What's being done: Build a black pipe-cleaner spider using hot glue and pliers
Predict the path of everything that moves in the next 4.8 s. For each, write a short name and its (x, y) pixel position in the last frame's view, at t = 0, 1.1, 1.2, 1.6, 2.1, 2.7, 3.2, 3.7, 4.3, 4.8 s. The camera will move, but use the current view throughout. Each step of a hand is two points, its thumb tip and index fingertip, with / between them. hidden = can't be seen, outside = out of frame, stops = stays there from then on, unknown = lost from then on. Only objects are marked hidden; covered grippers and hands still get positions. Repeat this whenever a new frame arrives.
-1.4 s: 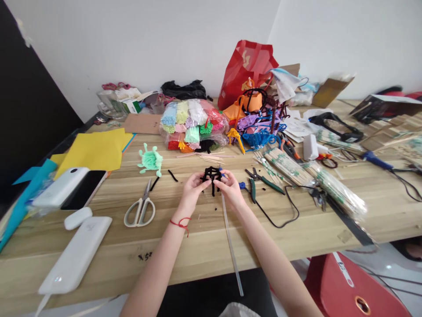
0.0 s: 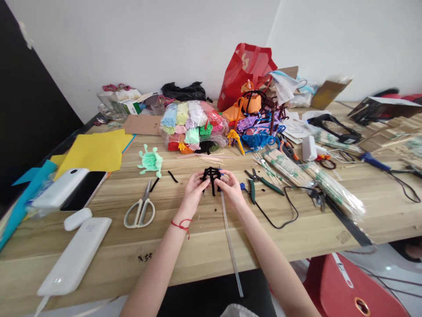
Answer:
black pipe-cleaner spider: (212, 176) (209, 177) (209, 176) (207, 174) (205, 174) (206, 174) (206, 173) (206, 174) (205, 173) (201, 171)
blue hot glue gun: (224, 180) (225, 178) (233, 172) (238, 174) (231, 182) stops
left hand: (209, 181)/(204, 173) (203, 180)/(198, 174) (203, 180)/(197, 175) (203, 180)/(199, 173) (202, 180)/(198, 172) (203, 180)/(199, 172) (204, 181)/(199, 172) (204, 181)/(199, 171) (204, 180)/(198, 171) (203, 178)/(195, 171)
right hand: (216, 181)/(221, 173) (231, 186)/(225, 172) (232, 180)/(233, 167) (238, 172)/(237, 172) (228, 179)/(229, 178) (228, 179)/(230, 179) (228, 179)/(231, 181) (228, 179)/(232, 181) (228, 179)/(230, 180) (226, 179)/(228, 178)

